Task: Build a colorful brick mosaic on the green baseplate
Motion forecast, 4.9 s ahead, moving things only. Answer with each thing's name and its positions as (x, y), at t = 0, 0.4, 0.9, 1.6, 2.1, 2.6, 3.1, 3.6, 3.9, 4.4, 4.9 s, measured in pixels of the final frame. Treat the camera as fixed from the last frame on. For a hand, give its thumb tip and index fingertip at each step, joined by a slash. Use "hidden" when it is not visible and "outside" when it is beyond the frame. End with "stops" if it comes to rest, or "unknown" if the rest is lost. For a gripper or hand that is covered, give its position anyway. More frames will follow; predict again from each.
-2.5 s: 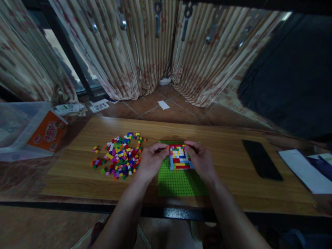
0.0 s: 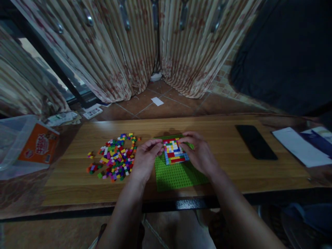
left hand: (165, 144)/(163, 142) (165, 144)/(164, 142) (166, 145)/(164, 143) (166, 146)/(164, 143) (166, 146)/(165, 144) (165, 146)/(165, 144) (163, 142)/(163, 140) (169, 147)/(168, 143) (171, 147)/(170, 143) stops
right hand: (182, 143)/(177, 144) (180, 143)/(176, 142) (182, 141)/(178, 142) (180, 142)/(178, 144) (180, 142)/(178, 144) (179, 141)/(177, 143) (182, 139)/(180, 141) (170, 146)/(166, 145) (170, 146)/(166, 148) (171, 146)/(166, 147) (170, 147)/(163, 148)

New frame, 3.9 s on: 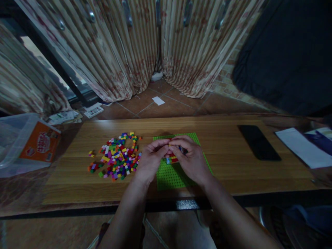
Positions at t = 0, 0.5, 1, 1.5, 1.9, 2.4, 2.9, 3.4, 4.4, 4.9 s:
small yellow-orange brick: hidden hidden hidden hidden (171, 144) (179, 139) (179, 139) (179, 139) hidden hidden
left hand: (173, 147)/(172, 142) (172, 147)/(172, 143) (172, 147)/(172, 144) (171, 147)/(171, 142) (171, 146)/(171, 143) (165, 144)/(165, 141) (166, 145)/(166, 143) (165, 147)/(166, 143) (137, 141)/(141, 140) (175, 143)/(174, 141)
right hand: (172, 146)/(167, 147) (172, 145)/(168, 146) (172, 146)/(165, 147) (171, 146)/(165, 146) (174, 144)/(170, 146) (185, 140)/(182, 141) (181, 139)/(181, 138) (179, 140)/(180, 137) (192, 142)/(191, 140) (186, 145)/(183, 143)

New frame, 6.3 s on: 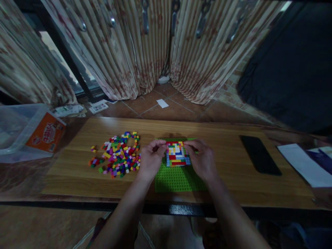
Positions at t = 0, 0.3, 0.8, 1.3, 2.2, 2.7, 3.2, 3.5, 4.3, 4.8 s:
left hand: (168, 146)/(167, 144) (167, 146)/(167, 144) (167, 147)/(167, 144) (167, 148)/(169, 144) (129, 142)/(134, 141) (135, 151)/(140, 147) (159, 147)/(162, 145) (177, 153)/(180, 146) (173, 150)/(175, 150) (169, 149)/(171, 150)
right hand: (187, 145)/(183, 145) (186, 144)/(184, 141) (186, 143)/(186, 140) (185, 141)/(184, 141) (183, 148)/(182, 141) (184, 150)/(185, 145) (187, 146)/(183, 143) (179, 151)/(175, 148) (194, 146)/(193, 144) (191, 147)/(188, 147)

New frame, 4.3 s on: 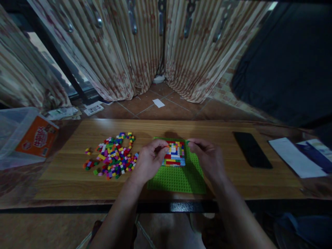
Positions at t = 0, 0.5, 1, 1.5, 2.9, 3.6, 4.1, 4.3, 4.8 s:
small orange brick: (167, 149) hidden hidden hidden (162, 148) (169, 146) (180, 148) (179, 148) hidden
left hand: (167, 149)/(169, 149) (163, 148)/(165, 149) (162, 149)/(165, 150) (163, 149)/(166, 150) (164, 149)/(167, 148) (170, 150)/(169, 149) (162, 148)/(165, 148) stops
right hand: (187, 144)/(187, 142) (185, 146)/(182, 145) (186, 145)/(184, 143) (185, 144)/(183, 143) (181, 144)/(178, 143) (176, 147)/(174, 148) (182, 147)/(179, 149) (181, 147)/(179, 148) (178, 147)/(180, 142)

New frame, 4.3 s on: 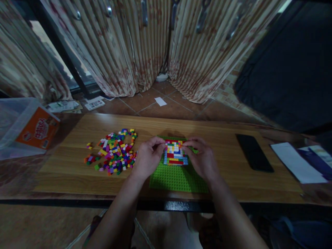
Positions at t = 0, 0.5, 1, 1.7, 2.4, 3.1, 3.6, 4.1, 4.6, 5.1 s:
small orange brick: hidden hidden hidden hidden hidden (173, 147) (181, 144) (192, 141) (191, 144) (181, 146)
small red brick: hidden hidden hidden hidden hidden (171, 156) (164, 150) (159, 145) stops
left hand: (165, 145)/(167, 146) (164, 146)/(167, 148) (164, 148)/(168, 148) (130, 145)/(132, 142) (142, 141)/(145, 142) (174, 149)/(175, 148) (166, 143)/(167, 143) (158, 139)/(160, 137) stops
right hand: (184, 146)/(182, 147) (181, 146)/(183, 141) (180, 146)/(182, 141) (190, 142)/(191, 139) (189, 143)/(188, 141) (175, 150)/(169, 145) (183, 145)/(182, 142) (193, 143)/(187, 140) (189, 147)/(188, 146) (184, 148)/(182, 146)

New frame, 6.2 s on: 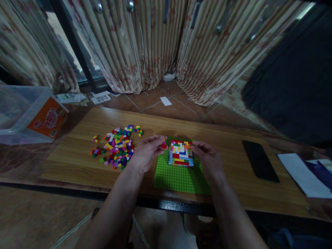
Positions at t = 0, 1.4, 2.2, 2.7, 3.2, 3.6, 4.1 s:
left hand: (168, 138)/(166, 139) (185, 148)/(182, 146) (173, 142)/(170, 141) (173, 142)/(170, 142) (174, 142)/(171, 141) (174, 142)/(171, 142) (177, 143)/(175, 141)
right hand: (191, 146)/(193, 144) (183, 148)/(181, 147) (195, 148)/(190, 149) (194, 146)/(189, 144) (195, 144)/(192, 143) (192, 144)/(189, 143) (192, 144)/(189, 143)

